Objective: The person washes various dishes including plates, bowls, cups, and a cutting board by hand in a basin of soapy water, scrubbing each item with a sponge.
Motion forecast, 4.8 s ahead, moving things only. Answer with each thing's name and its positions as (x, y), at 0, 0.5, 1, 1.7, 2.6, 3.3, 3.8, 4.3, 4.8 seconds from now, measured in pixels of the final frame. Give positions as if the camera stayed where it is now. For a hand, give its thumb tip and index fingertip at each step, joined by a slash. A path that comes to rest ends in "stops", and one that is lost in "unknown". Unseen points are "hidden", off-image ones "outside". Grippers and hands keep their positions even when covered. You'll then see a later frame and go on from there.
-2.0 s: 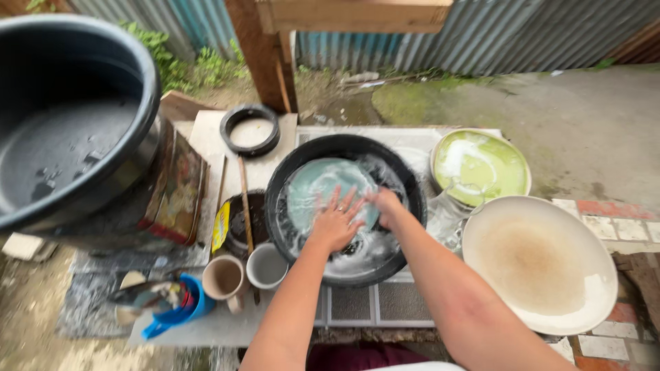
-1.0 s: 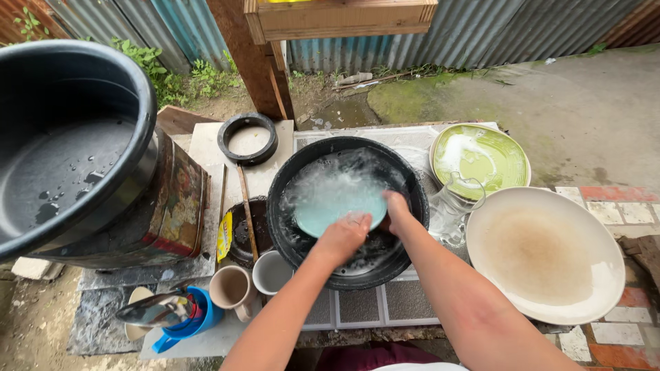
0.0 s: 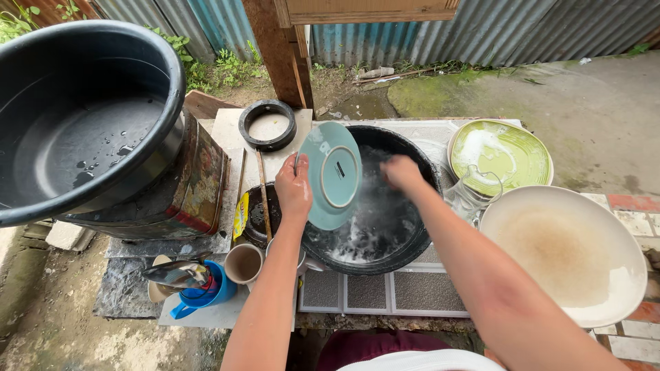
round light blue plate: (331, 175) (340, 169) (358, 195) (374, 164) (412, 219) (461, 370) (449, 331) (435, 292) (442, 287)
left hand: (303, 156)/(305, 156) (325, 165)/(319, 161) (369, 232)/(371, 207) (366, 245)/(392, 219) (343, 203)/(342, 194) (408, 320)/(402, 307) (410, 348)/(407, 337) outside outside
right hand: (382, 167)/(386, 173) (363, 130)/(359, 154) (388, 191)/(382, 186) (408, 162)/(408, 149) (448, 223)/(447, 215) (484, 351)/(479, 349) (462, 316)/(456, 311) (466, 293)/(462, 296) (529, 315)/(513, 311)

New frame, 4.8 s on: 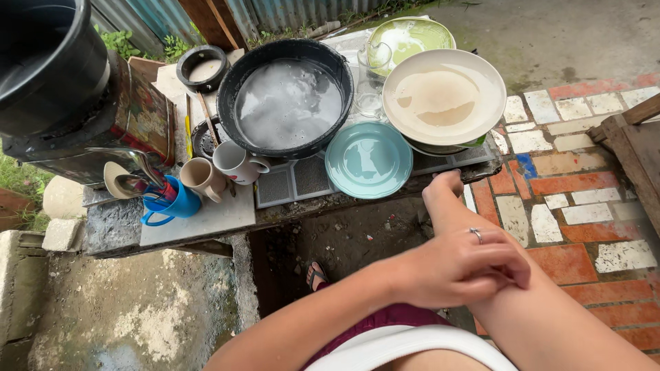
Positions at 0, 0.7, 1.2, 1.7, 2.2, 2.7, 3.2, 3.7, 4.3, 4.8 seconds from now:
green oval plate: (409, 43) (409, 43) (409, 43) (409, 43) (409, 43) (409, 43) (414, 52) (404, 23) outside (296, 89)
round beige plate: hidden hidden hidden hidden hidden hidden hidden (411, 50) outside (298, 120)
left hand: (484, 277)/(506, 274) (451, 297)/(482, 298) (448, 287)/(468, 267) (368, 172)/(375, 157) (309, 122)/(308, 114) (319, 127)/(308, 103) (322, 142)/(314, 115) (309, 133)/(311, 102) (292, 150)/(284, 141) (272, 117)/(248, 104)
right hand: (453, 175)/(441, 177) (436, 167)/(426, 167) (424, 164)/(414, 163) (395, 137)/(388, 144) (448, 26)/(430, 45) (461, 29)/(465, 29) (450, 59)/(454, 65) (442, 9)/(449, 2) outside (327, 67)/(332, 57)

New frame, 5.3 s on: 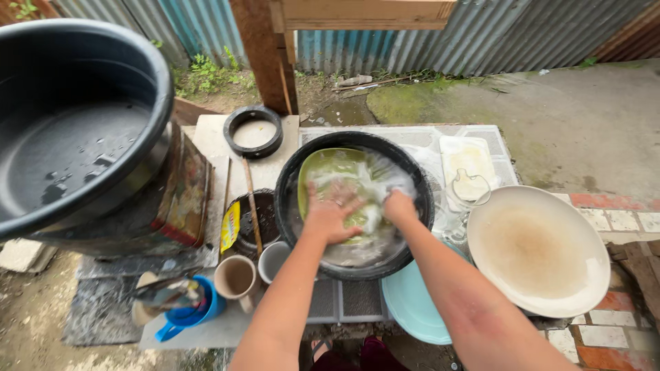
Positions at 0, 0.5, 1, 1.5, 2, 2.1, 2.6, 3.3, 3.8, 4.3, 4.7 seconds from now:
green oval plate: (340, 191) (342, 197) (343, 203) (349, 217) (350, 216) (350, 217) (355, 214) (357, 218) (352, 213) stops
left hand: (360, 231)/(361, 201) (365, 200)/(353, 164) (352, 195)/(339, 171) (343, 203)/(335, 202) (345, 212)/(328, 205) (360, 219)/(339, 203) (345, 212)/(330, 202) (349, 220)/(335, 206) (354, 202)/(339, 188) (380, 201)/(372, 180) (381, 202)/(366, 182)

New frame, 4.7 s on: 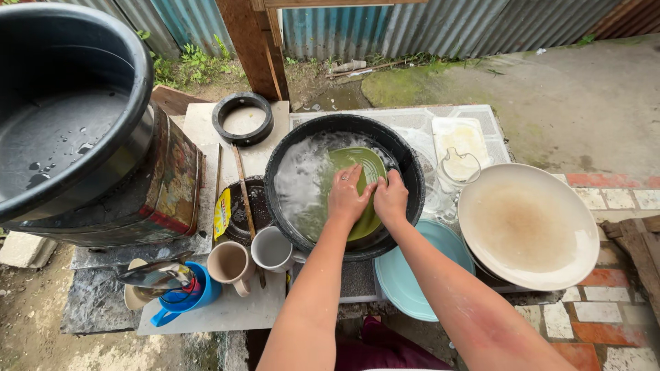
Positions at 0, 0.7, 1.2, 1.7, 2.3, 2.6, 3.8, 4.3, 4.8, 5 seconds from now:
green oval plate: (349, 194) (353, 194) (353, 192) (337, 194) (331, 201) (327, 194) (325, 170) (385, 158) (430, 269) (435, 323)
left hand: (375, 185)/(359, 166) (376, 188)/(357, 167) (380, 189)/(373, 166) (369, 203)/(358, 189) (340, 194)/(321, 193) (382, 220)/(377, 203) (292, 150)/(295, 149) (370, 223)/(378, 203) (317, 198)/(294, 172) (312, 196)/(294, 176)
right hand: (382, 178)/(386, 180) (383, 178)/(387, 181) (385, 178)/(389, 180) (367, 194)/(380, 189) (377, 202)/(376, 195) (381, 201)/(380, 202) (347, 107)/(339, 121) (427, 142)/(415, 151) (502, 315)/(482, 304) (509, 359)/(490, 345)

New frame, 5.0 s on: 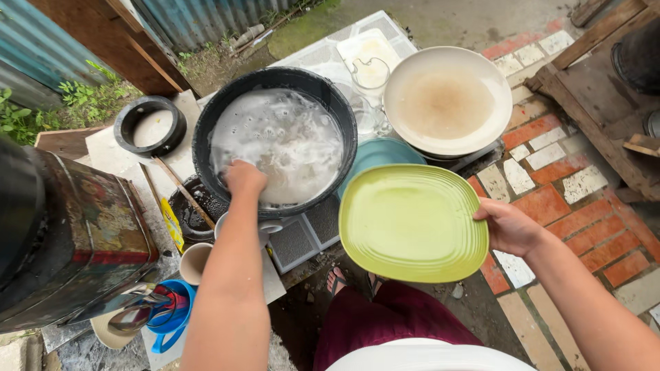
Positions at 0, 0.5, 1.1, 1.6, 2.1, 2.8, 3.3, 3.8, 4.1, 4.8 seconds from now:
green oval plate: (414, 223) (395, 203) (389, 200) (379, 200) stops
round beige plate: (289, 165) (269, 158) (228, 141) (276, 128) (284, 150) (273, 159) (295, 156) (225, 142) (222, 145) (271, 92)
left hand: (258, 173)/(232, 163) (228, 171)/(210, 161) (161, 149)/(153, 147) (241, 142)/(211, 149) (291, 135)/(252, 124) (300, 162)/(297, 144) (310, 146)/(285, 132) (171, 123)/(181, 128) (170, 126)/(185, 127) (282, 141)/(280, 111)
right hand: (476, 214)/(459, 212) (436, 216)/(425, 211) (426, 191)/(436, 195) (314, 100)/(311, 97) (314, 116)/(313, 119) (315, 135)/(321, 141) (322, 114)/(324, 109) (297, 118)/(303, 119) (249, 108)/(240, 115) (285, 56)/(288, 59)

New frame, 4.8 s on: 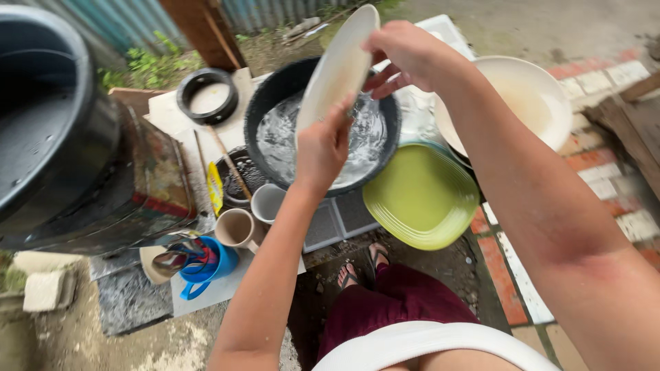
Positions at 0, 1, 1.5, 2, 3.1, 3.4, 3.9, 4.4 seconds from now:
round beige plate: (338, 77) (423, 204) (430, 214) stops
white plastic cutting board: (434, 67) (434, 67) (434, 67) (434, 67) (369, 36) (336, 131) (324, 135) (324, 108)
left hand: (345, 123)/(351, 94) (438, 265)/(453, 257) (416, 203)/(424, 191) (360, 159)/(346, 140) (344, 143)/(329, 129) (314, 139)/(291, 148) (290, 138)/(300, 136) (295, 116)/(305, 120)
right hand: (367, 44)/(367, 47) (487, 227)/(482, 220) (519, 143)/(516, 145) (441, 57)/(474, 39) (376, 15)/(380, 9) (335, 114)/(342, 112) (307, 154)/(289, 135) (321, 97)/(330, 66)

